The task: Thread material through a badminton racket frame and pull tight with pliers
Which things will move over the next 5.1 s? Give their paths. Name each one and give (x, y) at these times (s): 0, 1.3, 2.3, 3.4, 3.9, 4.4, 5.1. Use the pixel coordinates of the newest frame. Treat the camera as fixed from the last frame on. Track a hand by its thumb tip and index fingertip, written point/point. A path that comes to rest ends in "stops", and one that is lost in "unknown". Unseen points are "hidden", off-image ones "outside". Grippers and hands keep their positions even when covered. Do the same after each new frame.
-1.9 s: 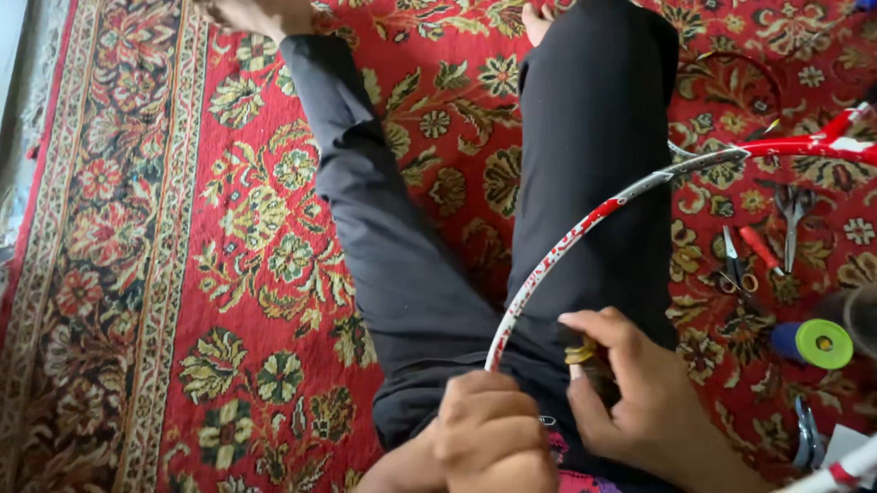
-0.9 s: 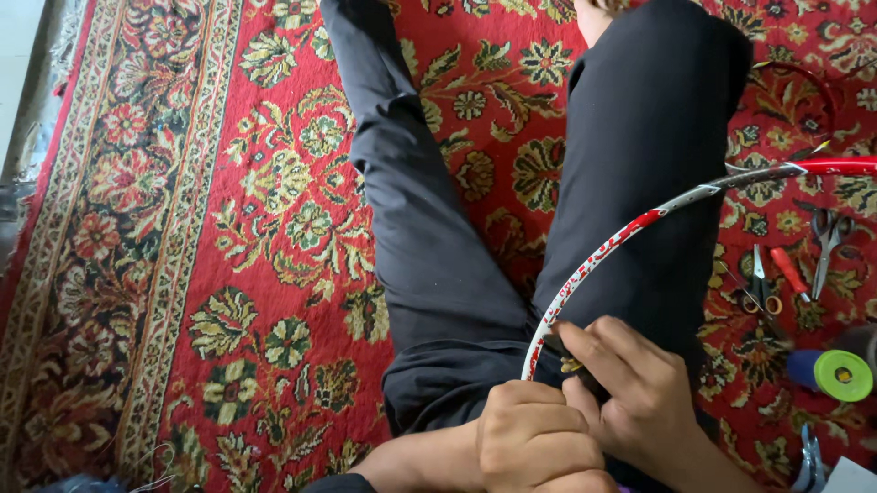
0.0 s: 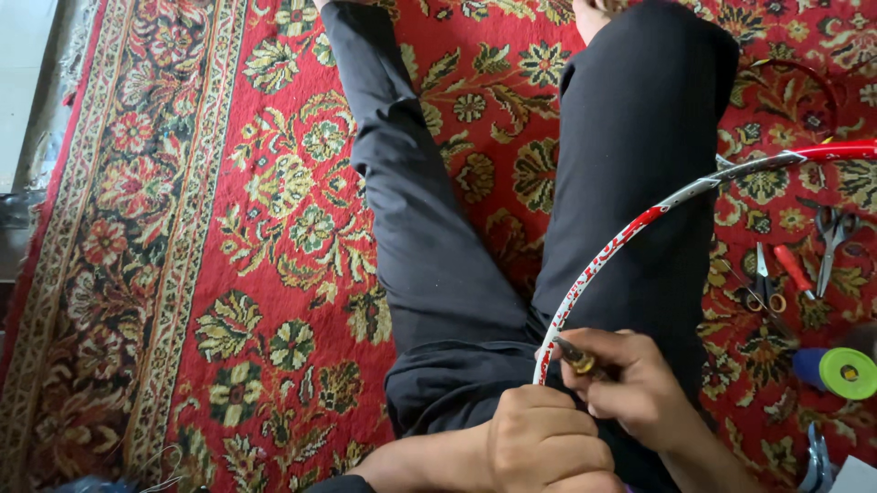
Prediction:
red and white badminton racket: (822, 152) (868, 138) outside outside outside outside (841, 42)
yellow and black pliers: (582, 362) (597, 361) (620, 345) (616, 337) (653, 353) (618, 344) (688, 346)
left hand: (620, 480)/(590, 473) (649, 487)/(620, 477) (645, 480)/(627, 476) (657, 468)/(620, 465) (661, 473)/(629, 465) (647, 460)/(640, 467) (481, 337)/(502, 373)
right hand: (576, 385)/(560, 361) (612, 369)/(580, 331) (639, 356)/(608, 309) (620, 349)/(596, 310) (667, 361)/(651, 311) (621, 357)/(593, 318) (660, 348)/(653, 276)

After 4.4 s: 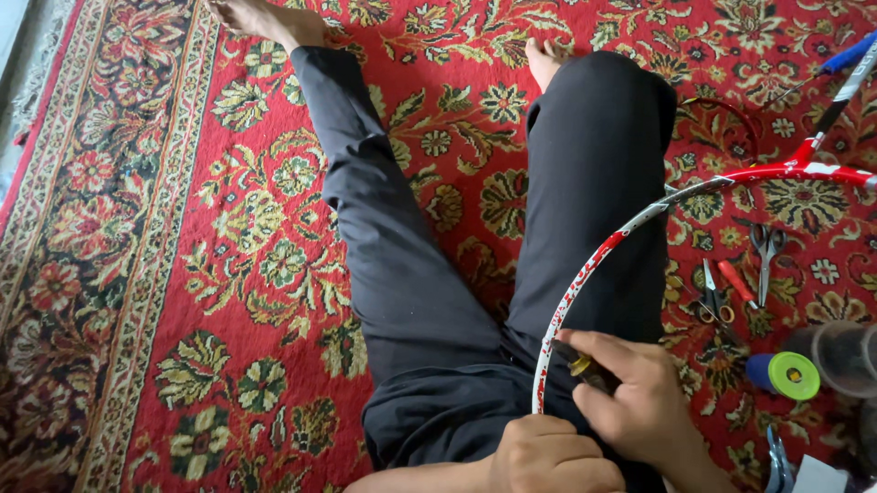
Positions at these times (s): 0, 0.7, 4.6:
red and white badminton racket: (798, 166) (732, 98) hidden
yellow and black pliers: (582, 364) (645, 362) (690, 332)
left hand: (615, 476)/(610, 485) (453, 366)/(473, 400) unknown
right hand: (587, 377)/(558, 341) (620, 366)/(609, 298) (654, 389)/(637, 298)

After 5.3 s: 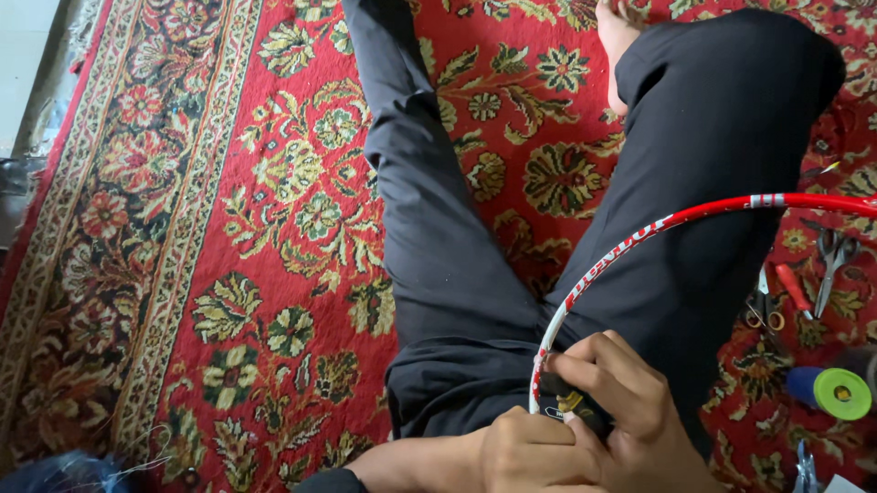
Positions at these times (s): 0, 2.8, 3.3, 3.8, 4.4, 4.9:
red and white badminton racket: (809, 201) (806, 206) (807, 198) (864, 155) outside outside
yellow and black pliers: (569, 400) (574, 418) (575, 405) (803, 349) (805, 350) outside
left hand: (588, 458)/(590, 451) (582, 443)/(586, 443) (592, 480)/(594, 473) (470, 372)/(481, 343) (471, 256)/(495, 229) (538, 294)/(534, 243)
right hand: (566, 405)/(548, 368) (567, 414)/(556, 389) (575, 444)/(567, 420) (750, 353)/(797, 300) (747, 323)/(822, 279) (820, 330)/outside

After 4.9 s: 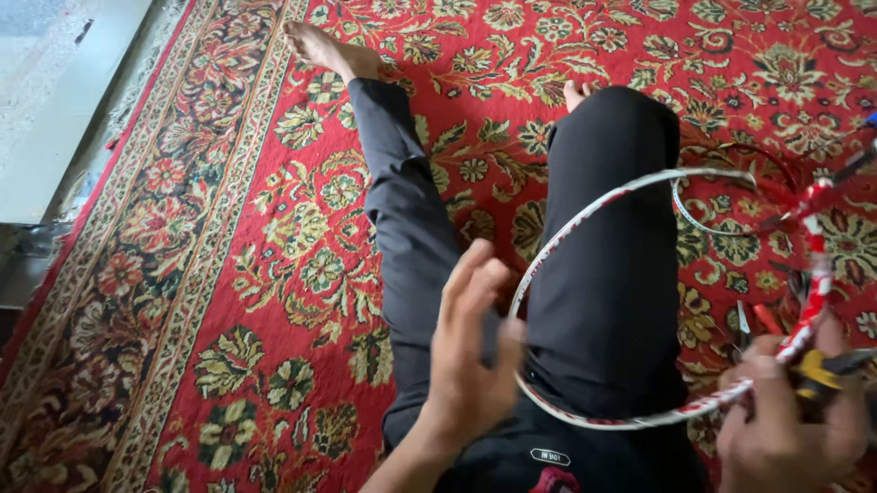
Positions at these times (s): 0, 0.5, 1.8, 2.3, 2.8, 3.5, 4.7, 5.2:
red and white badminton racket: (806, 205) (764, 227) (742, 217) (748, 212) (701, 167) (775, 200) hidden hidden
yellow and black pliers: (818, 371) (838, 449) (594, 357) (592, 363) (731, 346) (779, 370) (760, 374) hidden
left hand: (517, 323)/(511, 279) outside outside (587, 484)/outside (383, 308)/(399, 274) (453, 308)/(467, 267) unknown
right hand: (766, 350)/(825, 311) (856, 450)/(825, 425) (602, 374)/(606, 357) (609, 418)/(597, 401) (692, 344)/(688, 305) (719, 340)/(774, 299) (743, 369)/(759, 373) outside

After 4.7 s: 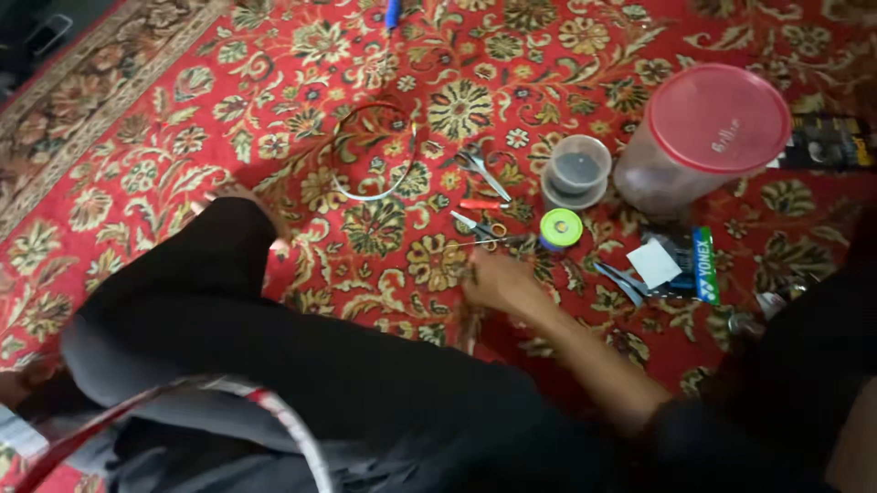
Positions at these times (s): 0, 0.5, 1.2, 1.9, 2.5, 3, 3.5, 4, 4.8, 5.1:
red and white badminton racket: hidden hidden (144, 394) (125, 399) (147, 410) (165, 433) (224, 451) (264, 444) (278, 432) (299, 401)
small clear tub of black grommets: (578, 168) (558, 165) (502, 277) (500, 270) stops
small round translucent lid: (581, 160) (560, 159) (501, 271) (500, 270) (446, 302) stops
right hand: (461, 287)/(475, 270) (565, 162)/(585, 186) (496, 264)/(501, 258) (500, 264)/(488, 251) (487, 277)/(492, 268) (490, 267)/(509, 272) (410, 378)/(415, 389) (323, 472)/(345, 485) (339, 461)/(334, 454) outside/(296, 490)

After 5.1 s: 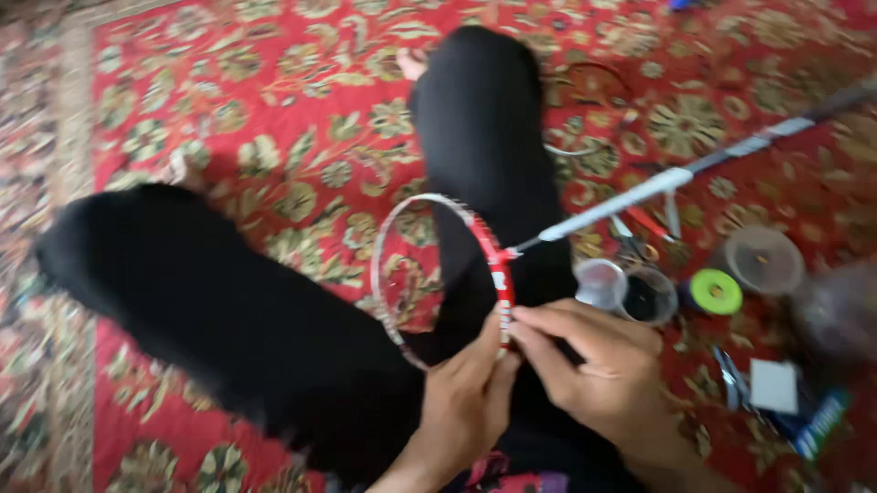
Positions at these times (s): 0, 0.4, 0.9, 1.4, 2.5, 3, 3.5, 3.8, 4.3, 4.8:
red and white badminton racket: (502, 257) (458, 256) (442, 255) (445, 246) (439, 235) (442, 233) (438, 223) (423, 221) (422, 215) (407, 229)
small round translucent lid: (599, 285) (599, 285) (601, 277) (630, 275) (683, 269) stops
wider clear lidded tub with a yellow sticker: (762, 260) (762, 260) (762, 260) (762, 260) (743, 243) (620, 296) (606, 312) (624, 321) (610, 327) (613, 323)
left hand: (513, 355)/(501, 310) (484, 354)/(464, 311) (479, 349)/(457, 307) (483, 339)/(464, 301) (475, 331)/(457, 285) (476, 335)/(456, 284) (468, 334)/(456, 278) (458, 329)/(442, 274) (456, 327)/(443, 274) (438, 345)/(422, 286)
right hand: (515, 320)/(514, 314) (670, 249)/(674, 261) (615, 268)/(603, 250) (600, 272)/(616, 252) (727, 226)/(765, 223) (632, 271)/(635, 266) (617, 294)/(619, 288) (621, 301)/(611, 288) (600, 302)/(606, 308) (630, 321)/(622, 303)

